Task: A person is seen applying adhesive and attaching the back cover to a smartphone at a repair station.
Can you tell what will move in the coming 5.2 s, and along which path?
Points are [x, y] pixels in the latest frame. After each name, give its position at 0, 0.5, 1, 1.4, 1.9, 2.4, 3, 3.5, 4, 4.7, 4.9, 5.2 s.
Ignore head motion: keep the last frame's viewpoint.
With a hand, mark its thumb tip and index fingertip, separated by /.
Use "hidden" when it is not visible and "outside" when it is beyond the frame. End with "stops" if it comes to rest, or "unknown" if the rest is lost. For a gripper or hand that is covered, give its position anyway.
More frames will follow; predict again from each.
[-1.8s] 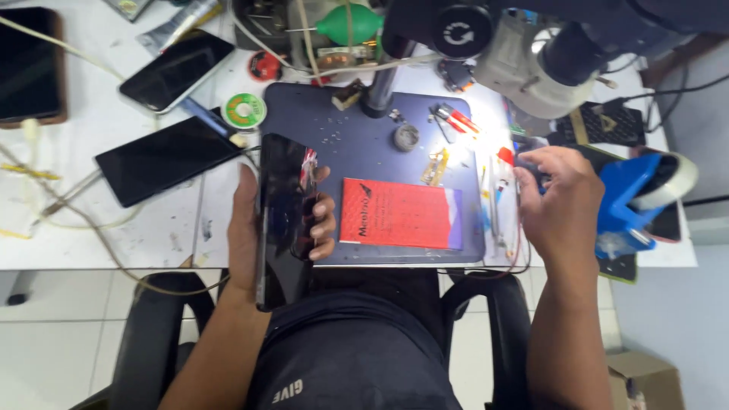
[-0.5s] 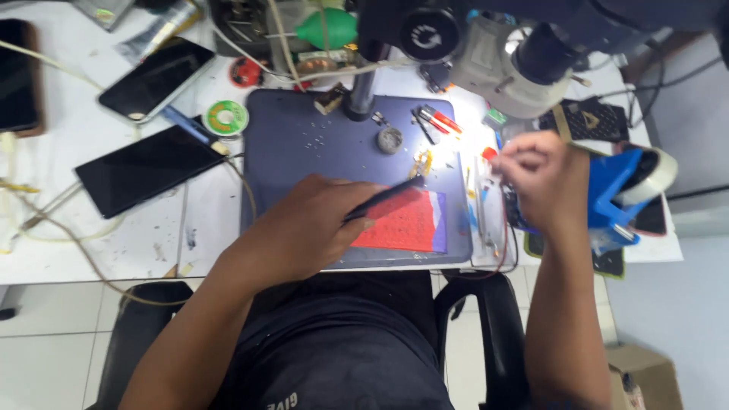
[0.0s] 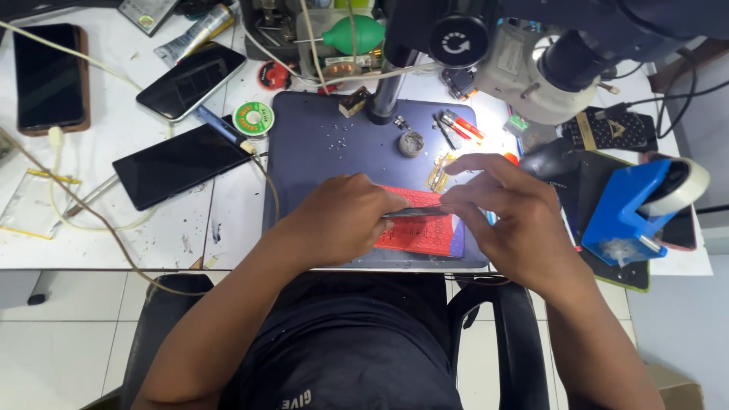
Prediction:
black smartphone with dark back cover: [393, 213] [395, 214] [398, 219] [389, 216] [398, 219] [407, 219] [324, 138] [258, 125] [176, 130] [373, 222] stops
red Meetoo packet: [410, 225] [410, 225] [410, 225] [410, 225] [410, 225] [410, 225] [410, 225] [433, 144] [379, 227] [405, 246] stops
left hand: [385, 221]/[379, 227] [385, 220]/[379, 227] [382, 219]/[395, 225] [389, 224]/[406, 213] [390, 220]/[403, 209] [386, 222]/[406, 208] [311, 143]/[304, 141] [252, 132]/[245, 102] [233, 169]/[218, 121] [376, 230]/[381, 193] stops
right hand: [454, 201]/[445, 205] [456, 201]/[449, 208] [464, 214]/[453, 230] [455, 212]/[441, 213] [447, 214]/[441, 210] [531, 189]/[533, 191] [504, 181]/[507, 180] [499, 173]/[488, 163] [419, 244]/[416, 230] [524, 167]/[527, 164] [511, 132]/[516, 116] [509, 141]/[542, 102]

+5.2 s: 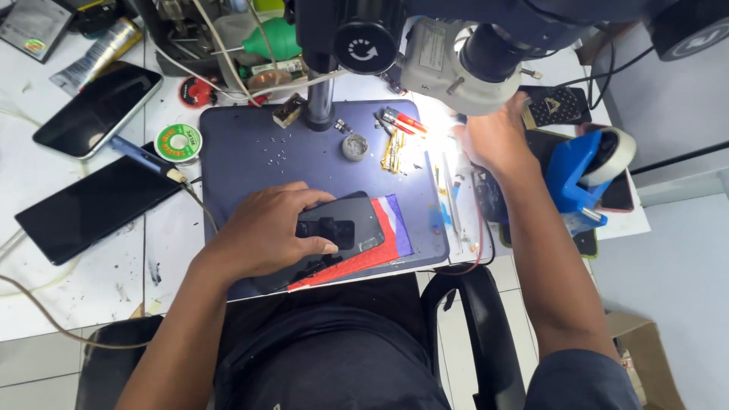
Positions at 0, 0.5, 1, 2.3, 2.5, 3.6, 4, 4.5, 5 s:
black smartphone with dark back cover: [321, 239] [321, 235] [311, 244] [280, 252] [280, 252] [319, 234] [334, 236] [338, 250] [341, 253]
SIM card tray: hidden hidden hidden [391, 216] [385, 207] [420, 197] [424, 203] [393, 230] [384, 237]
left hand: [329, 250]/[331, 201] [334, 246]/[333, 199] [329, 250]/[331, 200] [381, 229]/[397, 221] [385, 234]/[385, 208] [346, 272]/[327, 202] [336, 236]/[341, 216] [328, 238]/[344, 234] [332, 242]/[345, 235]
right hand: [454, 131]/[480, 88] [440, 95]/[457, 113] [435, 127]/[443, 105] [396, 217]/[397, 213] [401, 215]/[402, 212] [422, 193]/[429, 192] [430, 203]/[437, 200] [403, 228]/[397, 221] [389, 251]/[381, 228]

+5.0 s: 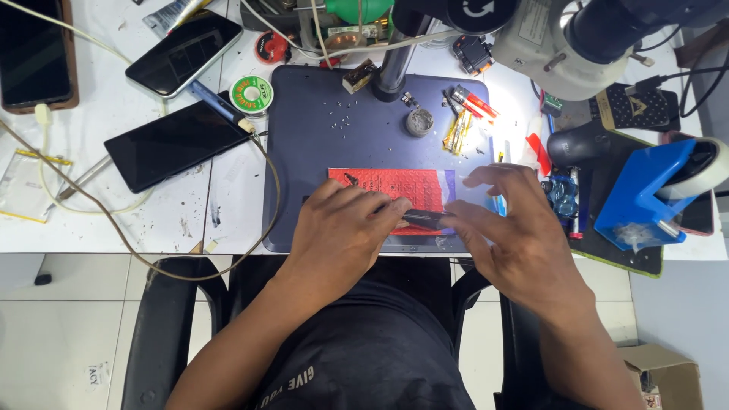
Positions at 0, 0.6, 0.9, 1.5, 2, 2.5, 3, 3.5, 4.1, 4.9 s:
black smartphone with dark back cover: [408, 218] [405, 220] [435, 213] [424, 212] [430, 215] [390, 232] [386, 230] [385, 196] [403, 199] [404, 199]
SIM card tray: [440, 214] [438, 216] [468, 189] [518, 145] [516, 138] stops
left hand: [386, 212]/[401, 206] [386, 213]/[402, 207] [397, 217]/[405, 208] [410, 215]/[404, 205] [407, 228]/[407, 206] [349, 222]/[358, 233] [340, 230]/[349, 239] [416, 218]/[407, 196] [420, 230]/[401, 185] [420, 227]/[401, 194]
right hand: [448, 226]/[444, 202] [448, 230]/[443, 215] [451, 216]/[443, 207] [547, 144]/[544, 129] [423, 230]/[433, 213] [441, 245]/[448, 245] [437, 237]/[452, 242] [407, 248]/[424, 219] [436, 261]/[444, 254] [415, 275]/[435, 245]

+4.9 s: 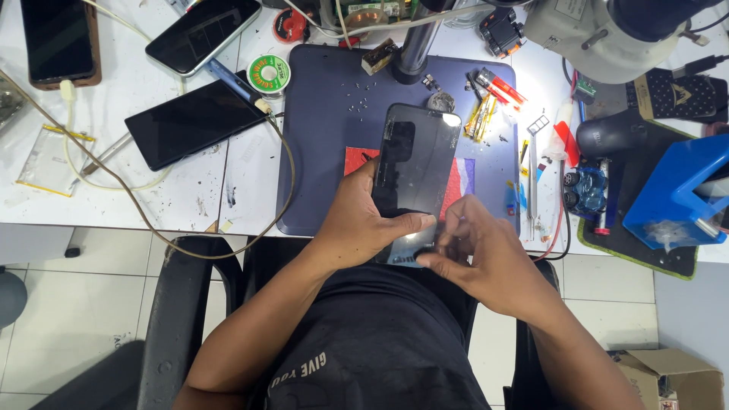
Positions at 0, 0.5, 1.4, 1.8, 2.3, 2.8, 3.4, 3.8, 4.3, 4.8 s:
black smartphone with dark back cover: [413, 182] [410, 183] [438, 192] [439, 191] [444, 182] [442, 179] [431, 187] [431, 201] [434, 210] [448, 220]
left hand: [431, 214]/[412, 179] [391, 197]/[372, 175] [436, 199]/[439, 188] [449, 203]/[453, 188] [456, 186]/[454, 177] [448, 184]/[453, 172] [442, 199]/[445, 180] [439, 214]/[440, 196] [439, 220]/[441, 218] [441, 226]/[440, 216]
right hand: [424, 264]/[446, 234] [456, 208]/[463, 196] [462, 196]/[461, 181] [463, 193]/[463, 179] [469, 192]/[462, 191] [475, 193]/[455, 182] [471, 192]/[457, 175] [459, 225]/[457, 202] [451, 215]/[453, 208] [453, 224]/[459, 198]

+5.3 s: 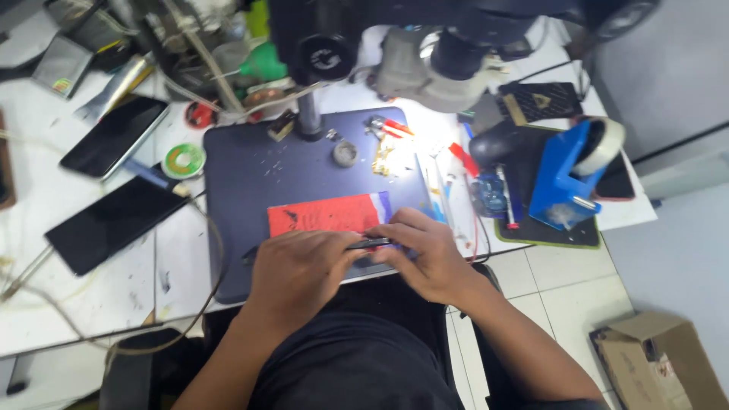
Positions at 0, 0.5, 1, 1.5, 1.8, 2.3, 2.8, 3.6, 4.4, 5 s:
black smartphone with dark back cover: [353, 245] [321, 237] [307, 224] [335, 224] [322, 229] [319, 237] [329, 234] [345, 226] [365, 214] [305, 229]
left hand: [355, 252]/[355, 237] [289, 249]/[284, 237] [253, 244]/[243, 223] [318, 233]/[315, 218] [315, 232]/[315, 218] [325, 238]/[323, 223] [334, 237]/[329, 220] [344, 235]/[341, 229] [298, 244]/[285, 220] [270, 218]/[260, 198]
right hand: [369, 248]/[363, 233] [385, 234]/[366, 215] [373, 223]/[368, 208] [364, 231]/[355, 183] [359, 223]/[341, 205] [332, 223]/[344, 220] [360, 216]/[353, 213] [422, 194]/[390, 164] [409, 191]/[415, 171] [356, 220]/[357, 227]

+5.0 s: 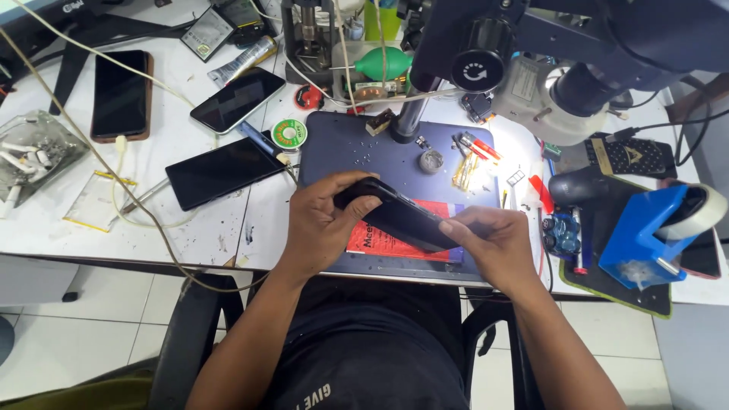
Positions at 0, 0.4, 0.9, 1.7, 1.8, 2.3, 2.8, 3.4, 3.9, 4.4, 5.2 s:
black smartphone with dark back cover: [399, 216] [404, 220] [408, 222] [457, 210] [455, 216] [449, 221] [454, 221] [454, 248] [513, 214] [499, 214] [612, 228]
white-edged smartphone: [237, 99] [237, 99] [237, 99] [237, 99] [237, 99] [237, 99] [237, 99] [237, 99] [237, 99] [247, 84] [214, 96]
left hand: [377, 197]/[373, 177] [387, 207]/[384, 186] [376, 205]/[375, 186] [439, 218]/[442, 203] [438, 218]/[443, 204] [450, 229]/[458, 206] [453, 241]/[457, 216] [405, 245]/[424, 229] [115, 45]/[116, 60] [255, 98]/[212, 56] [406, 271]/[406, 203]
right hand: [442, 222]/[440, 228] [422, 214]/[449, 236] [430, 233]/[431, 222] [480, 221]/[476, 192] [482, 216]/[474, 196] [454, 218]/[450, 207] [444, 218]/[458, 207] [457, 259]/[458, 231] [530, 225]/[529, 212] [525, 234]/[533, 212] [647, 267]/[664, 217]

